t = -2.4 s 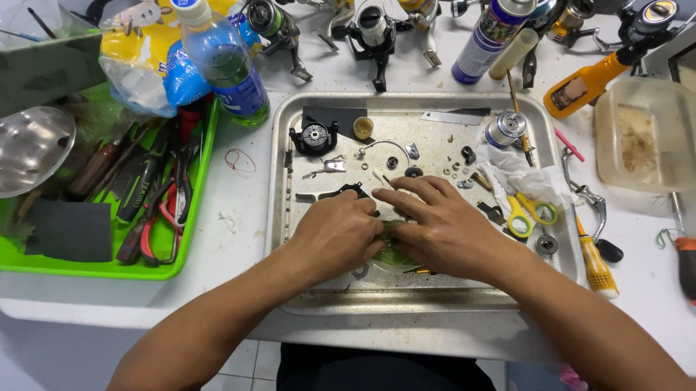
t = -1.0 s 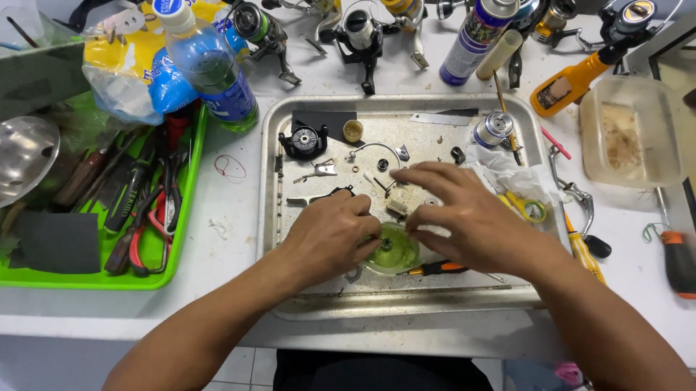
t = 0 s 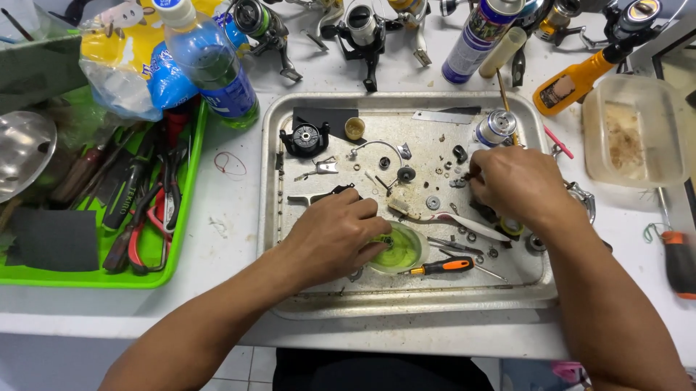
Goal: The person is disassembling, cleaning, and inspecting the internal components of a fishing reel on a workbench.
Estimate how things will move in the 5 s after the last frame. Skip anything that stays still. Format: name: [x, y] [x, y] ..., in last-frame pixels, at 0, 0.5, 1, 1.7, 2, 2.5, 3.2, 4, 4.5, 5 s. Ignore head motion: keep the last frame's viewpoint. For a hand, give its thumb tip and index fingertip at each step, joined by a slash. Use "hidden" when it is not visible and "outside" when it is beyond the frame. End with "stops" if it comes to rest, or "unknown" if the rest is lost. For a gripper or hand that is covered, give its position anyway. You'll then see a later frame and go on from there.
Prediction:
small brass pinion shaft: hidden [428, 222] [408, 231] hidden hidden hidden hidden hidden hidden hidden
left hand: [387, 247]/[384, 230] [407, 243]/[405, 226] [402, 241]/[400, 235] [373, 243]/[374, 236] [375, 243]/[376, 239] [375, 246]/[378, 240] [375, 247]/[381, 233] [387, 243]/[379, 230] [376, 242]/[376, 231] [382, 245]/[378, 230]
right hand: [476, 181]/[485, 179] [429, 230]/[425, 216] [420, 234]/[414, 225] [403, 238]/[406, 234] [399, 243]/[406, 237] [395, 241]/[403, 236] [400, 244]/[406, 237] [394, 244]/[403, 235] stops

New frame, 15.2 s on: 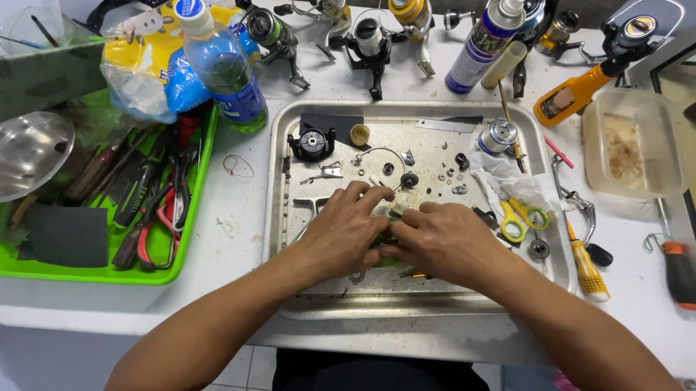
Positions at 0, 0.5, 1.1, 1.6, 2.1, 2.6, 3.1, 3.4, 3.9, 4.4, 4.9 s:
small brass pinion shaft: hidden hidden hidden [415, 226] [399, 238] [396, 240] [399, 239] [397, 238] [431, 212] [444, 165] [429, 147]
small metal ball bearing: hidden hidden hidden hidden [388, 243] [387, 244] [388, 242] [388, 242] [401, 235] [398, 239] [394, 243]
left hand: [377, 251]/[380, 236] [375, 251]/[379, 237] [379, 252]/[378, 233] [381, 249]/[381, 236] [379, 249]/[382, 239] [379, 252]/[382, 238] [381, 248]/[385, 238] [382, 247]/[386, 235] [401, 248]/[399, 228] [398, 246]/[393, 231] [395, 250]/[391, 236]
right hand: [389, 242]/[403, 238] [395, 248]/[403, 242] [395, 235]/[411, 245] [417, 232]/[429, 228] [409, 242]/[416, 238] [407, 244]/[412, 240] [412, 245]/[415, 238] [410, 243]/[420, 238] [442, 218]/[449, 214] [451, 173]/[454, 160] [438, 152]/[437, 143]

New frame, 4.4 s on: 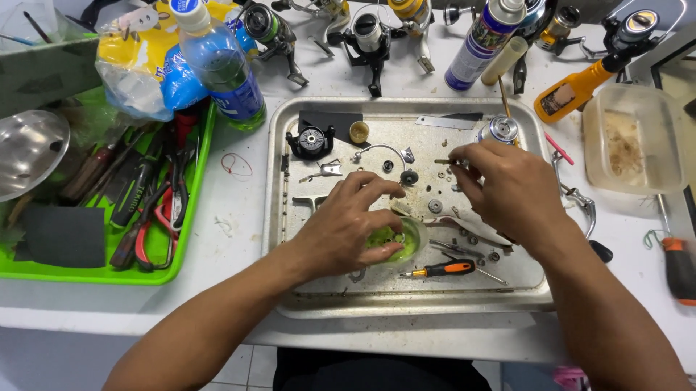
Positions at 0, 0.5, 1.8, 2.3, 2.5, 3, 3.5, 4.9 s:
white tissue: hidden hidden [523, 178] [607, 179] [617, 178] [442, 213] [430, 248] [407, 245]
small brass pinion shaft: [446, 162] [430, 145] [433, 157] stops
small metal ball bearing: [399, 237] [396, 241] [398, 237] [403, 236] [403, 236] [415, 234] hidden hidden
left hand: [399, 244]/[394, 229] [397, 248]/[392, 234] [400, 249]/[395, 228] [404, 248]/[400, 227] [404, 250]/[401, 229] [420, 247]/[410, 224] [411, 227]/[412, 216] [404, 239]/[396, 225]
right hand: [452, 170]/[455, 157] [439, 149]/[438, 140] [538, 195]/[546, 185] [621, 162]/[649, 145] [664, 158]/[666, 139] [461, 205]/[440, 191] [424, 222]/[415, 200] [406, 231]/[402, 211]

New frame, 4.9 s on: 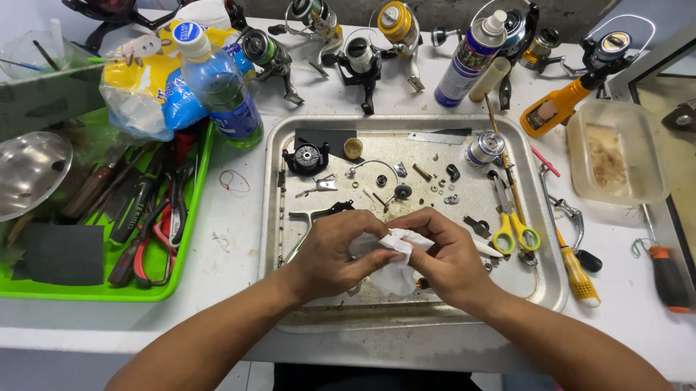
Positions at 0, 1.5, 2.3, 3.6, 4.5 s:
white tissue: [393, 258] [396, 251] [407, 263] [401, 253] [399, 243]
left hand: [395, 252]/[387, 238] [398, 252]/[386, 217] [403, 255]/[380, 198] [393, 235]/[402, 225] [392, 229]/[400, 209]
right hand: [397, 244]/[393, 225] [397, 250]/[395, 234] [399, 247]/[390, 241] [398, 222]/[389, 229] [403, 220]/[395, 228]

